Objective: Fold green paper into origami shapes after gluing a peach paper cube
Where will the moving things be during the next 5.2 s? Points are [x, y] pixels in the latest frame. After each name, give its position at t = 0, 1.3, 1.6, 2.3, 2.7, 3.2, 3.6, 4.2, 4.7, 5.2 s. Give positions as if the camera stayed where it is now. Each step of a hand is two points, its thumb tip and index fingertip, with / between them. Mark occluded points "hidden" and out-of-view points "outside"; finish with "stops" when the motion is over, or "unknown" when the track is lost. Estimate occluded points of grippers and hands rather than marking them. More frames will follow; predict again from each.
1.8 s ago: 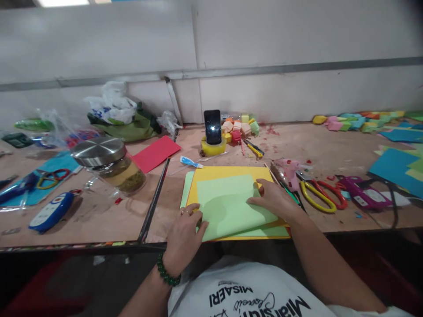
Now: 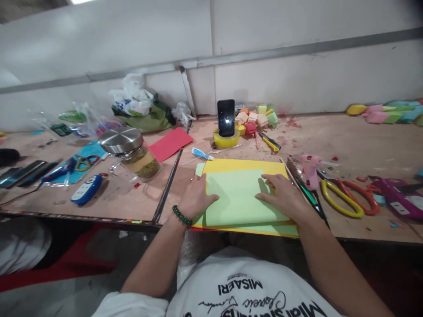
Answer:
light green paper sheet: [241, 198] [239, 192] [232, 165] [250, 205] [248, 196] [251, 195] [249, 192] [248, 191] [250, 184] [247, 181]
left hand: [215, 196]/[208, 179] [215, 168]/[213, 170] [202, 171]/[200, 162] [204, 201]/[199, 174] [213, 200]/[204, 207] [219, 202]/[216, 188] [230, 180]/[219, 168] [232, 180]/[225, 175] [225, 168]/[222, 165] [221, 165]/[213, 171]
right hand: [258, 192]/[259, 176] [267, 181]/[270, 168] [264, 215]/[268, 202] [274, 221]/[267, 220] [281, 211]/[295, 226] [282, 200]/[295, 209] [278, 198]/[278, 189] [277, 199]/[278, 183] [283, 173]/[283, 170] [280, 172]/[285, 170]

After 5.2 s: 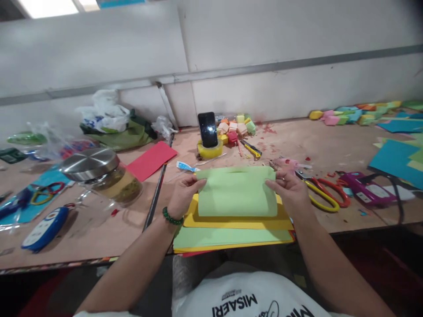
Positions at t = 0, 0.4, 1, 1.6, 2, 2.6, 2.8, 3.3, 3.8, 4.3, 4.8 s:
light green paper sheet: [237, 193] [238, 196] [241, 201] [239, 194] stops
right hand: [265, 180]/[270, 177] [268, 177]/[272, 179] [279, 172]/[281, 186] [268, 180]/[273, 181] stops

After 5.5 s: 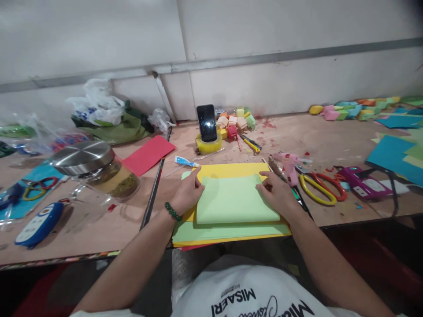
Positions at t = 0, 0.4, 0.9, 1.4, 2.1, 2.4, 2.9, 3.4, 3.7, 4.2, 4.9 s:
light green paper sheet: [235, 199] [234, 201] [238, 199] [238, 202] [236, 202] [236, 200] [241, 185] stops
left hand: [202, 185]/[202, 167] [205, 187]/[212, 173] [233, 199]/[225, 188] [239, 207]/[236, 183] [217, 194]/[207, 175] [214, 192]/[210, 169] [213, 174]/[210, 175] [212, 171]/[208, 169] [213, 172]/[204, 174] [209, 169]/[203, 173] [208, 170]/[201, 173]

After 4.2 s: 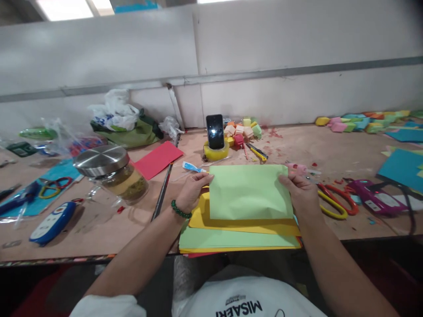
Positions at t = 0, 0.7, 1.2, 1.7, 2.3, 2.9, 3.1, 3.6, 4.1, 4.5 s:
light green paper sheet: [249, 192] [247, 192] [245, 191] [245, 191] [242, 199] [242, 203] stops
left hand: [218, 175]/[210, 179] [217, 176]/[209, 179] [216, 174]/[209, 177] [214, 174]/[209, 178] [214, 183]/[211, 177] [219, 191]/[224, 196] [234, 196]/[227, 196] [244, 200]/[236, 189] stops
right hand: [275, 174]/[277, 180] [274, 176]/[275, 181] [274, 176]/[274, 180] [275, 177]/[275, 182] [264, 185]/[267, 184] [261, 191]/[262, 178] [261, 191]/[262, 180] [262, 196]/[255, 192] [249, 219]/[243, 222] [248, 235]/[243, 232]

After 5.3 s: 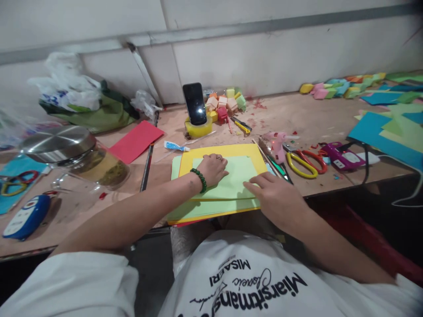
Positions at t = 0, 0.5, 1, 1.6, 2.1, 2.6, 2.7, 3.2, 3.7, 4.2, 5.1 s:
right hand: [258, 192]/[247, 192] [236, 179]/[233, 179] [230, 194]/[228, 194] [249, 210]/[243, 212] [256, 195]/[243, 192] [234, 186]/[231, 187] [234, 193]/[231, 194] [233, 202]/[227, 196] [231, 203]/[228, 205] [225, 211]/[219, 203] [240, 208]/[231, 197]

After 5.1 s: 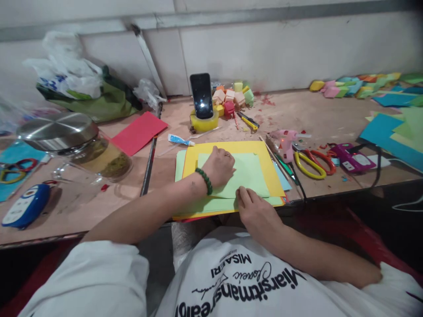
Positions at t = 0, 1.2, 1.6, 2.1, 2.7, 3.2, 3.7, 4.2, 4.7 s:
light green paper sheet: [231, 176] [230, 175] [231, 177] [233, 178] [230, 176] [230, 176] [231, 177] [231, 176] [237, 168]
left hand: [235, 172]/[231, 164] [228, 226]/[222, 195] [229, 227]/[220, 196] [233, 230]/[225, 191] [233, 225]/[223, 189] [216, 190]/[214, 170] [212, 180]/[208, 164] [209, 160]/[198, 158] [214, 154]/[206, 154]
right hand: [245, 205]/[236, 194] [247, 205]/[238, 194] [280, 204]/[271, 200] [230, 221]/[227, 191] [254, 218]/[251, 186] [229, 197]/[220, 184] [267, 184]/[261, 185] [252, 160]/[253, 148] [265, 152]/[265, 142]

